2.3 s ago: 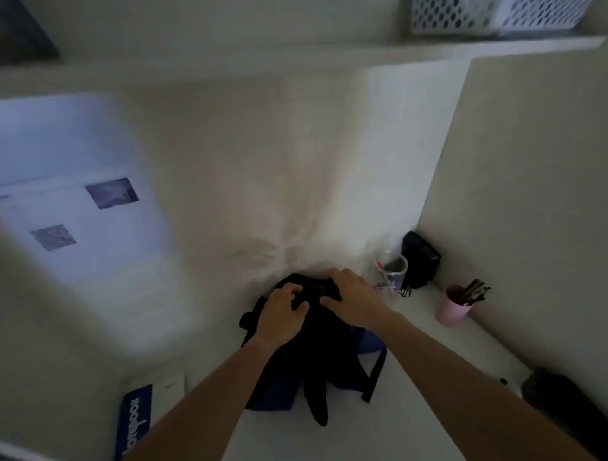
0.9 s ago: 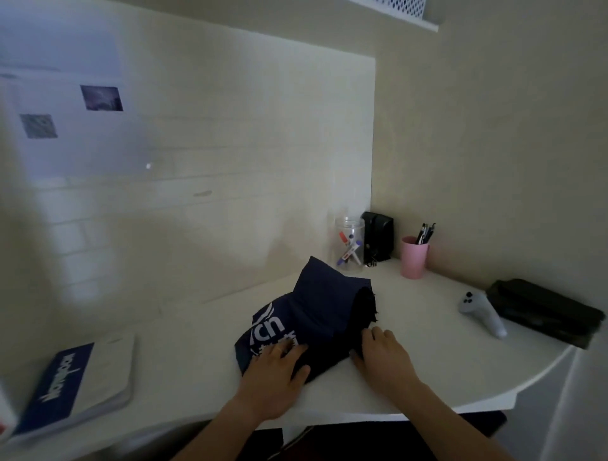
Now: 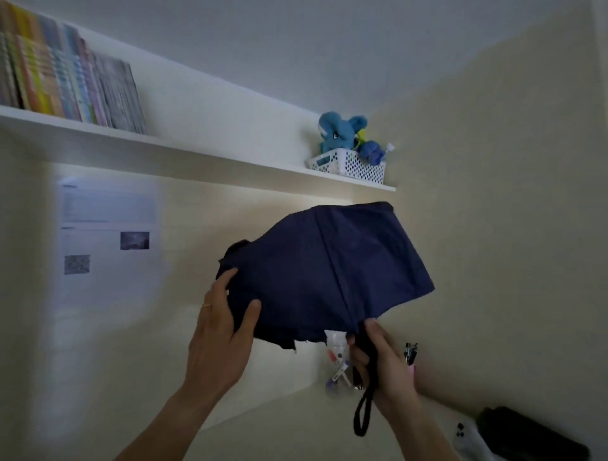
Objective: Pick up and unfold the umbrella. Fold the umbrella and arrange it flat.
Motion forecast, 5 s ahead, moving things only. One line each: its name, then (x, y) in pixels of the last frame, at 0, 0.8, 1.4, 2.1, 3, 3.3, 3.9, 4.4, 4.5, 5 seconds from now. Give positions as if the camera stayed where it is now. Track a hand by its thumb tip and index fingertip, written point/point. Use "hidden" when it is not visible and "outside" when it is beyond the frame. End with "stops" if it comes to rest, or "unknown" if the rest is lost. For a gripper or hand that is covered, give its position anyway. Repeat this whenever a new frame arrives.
navy blue folding umbrella: (323, 274) (366, 265) (359, 284) (285, 448) (273, 446) (263, 389) (253, 427) (261, 456) outside outside
left hand: (254, 299)/(236, 268) (285, 274)/(285, 268) (274, 287)/(282, 299) (231, 353)/(228, 357) (277, 387)/(243, 370) (236, 329)/(235, 330) (241, 405)/(239, 397) outside outside outside
right hand: (364, 319)/(353, 337) (392, 314)/(376, 331) (385, 333)/(362, 340) outside (257, 327)/(252, 323) (255, 273)/(253, 277) (285, 364)/(280, 365) outside outside outside

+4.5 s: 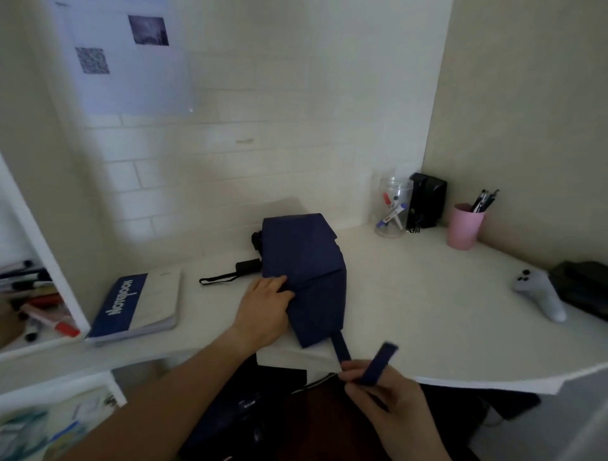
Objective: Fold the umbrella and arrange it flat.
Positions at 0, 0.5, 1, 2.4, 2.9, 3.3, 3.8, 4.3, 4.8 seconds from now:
navy blue folding umbrella: (304, 269) (297, 272) (292, 263) (297, 271) (293, 276) (293, 279) (290, 282) stops
left hand: (278, 318)/(286, 306) (306, 312)/(313, 318) (285, 321)/(287, 292) (280, 258)/(263, 248) (271, 264)/(275, 265) (271, 280)/(278, 273) (264, 278)/(271, 272) (260, 287)/(271, 287) (270, 289)/(273, 290)
right hand: (348, 389)/(340, 378) (373, 370)/(346, 372) (307, 313)/(305, 296) (326, 259)/(327, 264) (328, 269)/(326, 262) (329, 284)/(328, 274) (320, 289)/(324, 282) (318, 291)/(318, 281) (318, 294)/(318, 295)

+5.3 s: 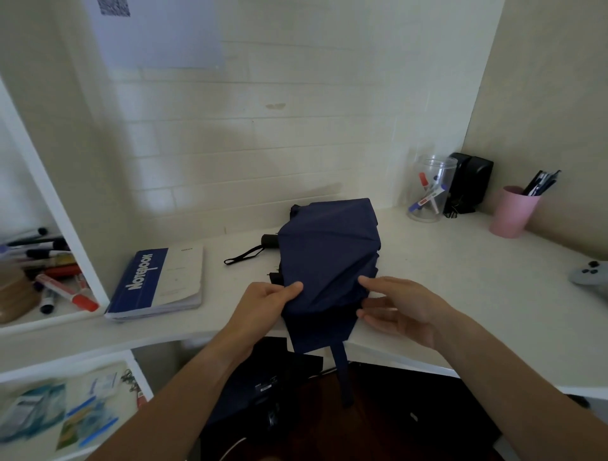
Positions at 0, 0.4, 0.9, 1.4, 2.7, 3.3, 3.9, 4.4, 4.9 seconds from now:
navy blue folding umbrella: (329, 264) (329, 268) (326, 270) (331, 256) (326, 261) (325, 261) (326, 261) (341, 258) (338, 256)
left hand: (299, 279)/(304, 302) (299, 298)/(295, 322) (295, 314)/(281, 330) (300, 259)/(302, 273) (279, 296)/(279, 277) (297, 312)/(309, 284) (300, 313)/(309, 283) (326, 322)/(324, 285) (325, 314)/(340, 290)
right hand: (357, 283)/(358, 290) (365, 301)/(364, 305) (359, 319)/(362, 309) (358, 300)/(353, 293) (326, 317)/(323, 281) (339, 322)/(335, 321) (325, 317)/(320, 286) (364, 320)/(353, 283) (368, 255)/(373, 243)

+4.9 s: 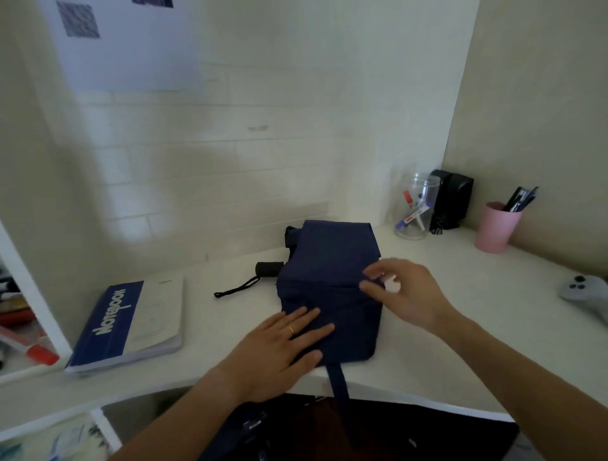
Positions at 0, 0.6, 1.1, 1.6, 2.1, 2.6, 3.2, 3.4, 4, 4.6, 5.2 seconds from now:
left hand: (320, 351)/(335, 322) (318, 351)/(332, 321) (300, 313)/(276, 298) (302, 311)/(302, 318) (300, 326)/(298, 322) (293, 350)/(299, 336) (330, 353)/(340, 330) (330, 354)/(343, 328) (317, 355)/(328, 323) stops
right hand: (362, 283)/(366, 269) (358, 250)/(357, 247) (363, 320)/(357, 311) (372, 299)/(363, 315) (376, 323)/(373, 317) (374, 350)/(380, 343) (373, 357)/(371, 348) (362, 322)/(358, 318) (373, 356)/(357, 326) (374, 245)/(378, 255) (366, 297)/(365, 293)

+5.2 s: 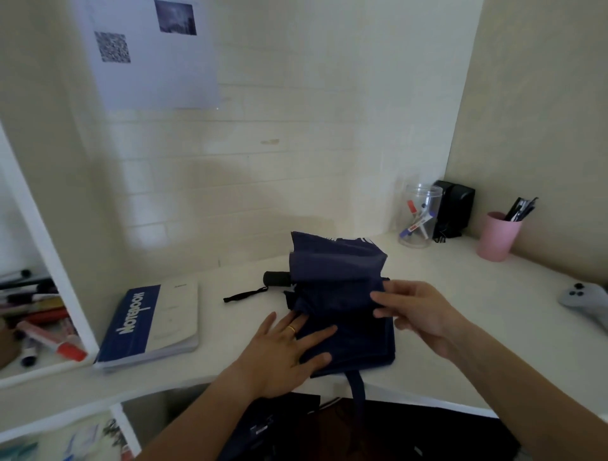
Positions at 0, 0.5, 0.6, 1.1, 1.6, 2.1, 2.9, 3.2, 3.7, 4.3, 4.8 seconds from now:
left hand: (327, 355)/(336, 323) (320, 317)/(302, 283) (319, 304)/(314, 289) (309, 313)/(311, 289) (313, 328)/(326, 323) (316, 340)/(321, 325) (333, 360)/(352, 332) (330, 360)/(352, 336) (331, 343)/(341, 314) (352, 353)/(367, 331) (350, 354)/(364, 329)
right hand: (372, 300)/(371, 296) (381, 327)/(374, 325) (382, 326)/(377, 325) (382, 329)/(381, 315) (379, 315)/(376, 332) (374, 327)/(378, 325) (384, 349)/(380, 330) (368, 349)/(350, 320) (367, 343)/(357, 308) (371, 255)/(380, 263) (378, 322)/(382, 301)

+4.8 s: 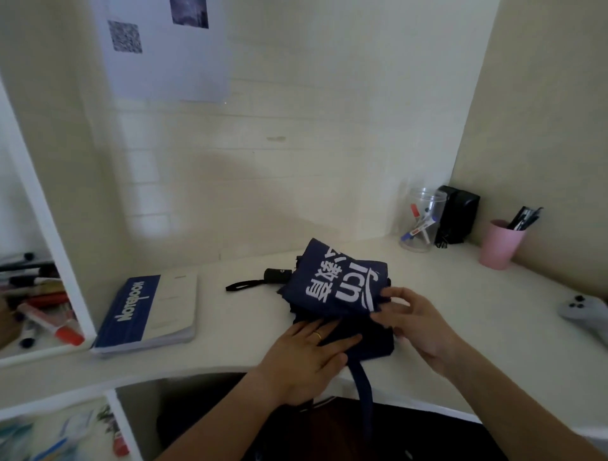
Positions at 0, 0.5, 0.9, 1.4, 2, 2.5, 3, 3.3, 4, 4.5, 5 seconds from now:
navy blue folding umbrella: (336, 295) (342, 305) (347, 307) (347, 309) (346, 310) (351, 315) (351, 317) (351, 319) (352, 320) (353, 327) (351, 326)
left hand: (344, 353)/(359, 329) (296, 276)/(296, 291) (304, 300)/(309, 294) (314, 306)/(321, 306) (305, 304)/(311, 312) (307, 306)/(317, 313) (313, 309)/(328, 322) (308, 314)/(320, 336) (314, 319)/(300, 351) (307, 350)/(294, 366) (310, 361)/(350, 344)
right hand: (373, 322)/(379, 302) (374, 339)/(377, 316) (385, 303)/(377, 304) (377, 320)/(373, 308) (383, 318)/(384, 303) (388, 322)/(382, 317) (390, 345)/(382, 331) (394, 348)/(393, 345) (405, 342)/(400, 332) (381, 368)/(406, 349) (380, 367)/(376, 343)

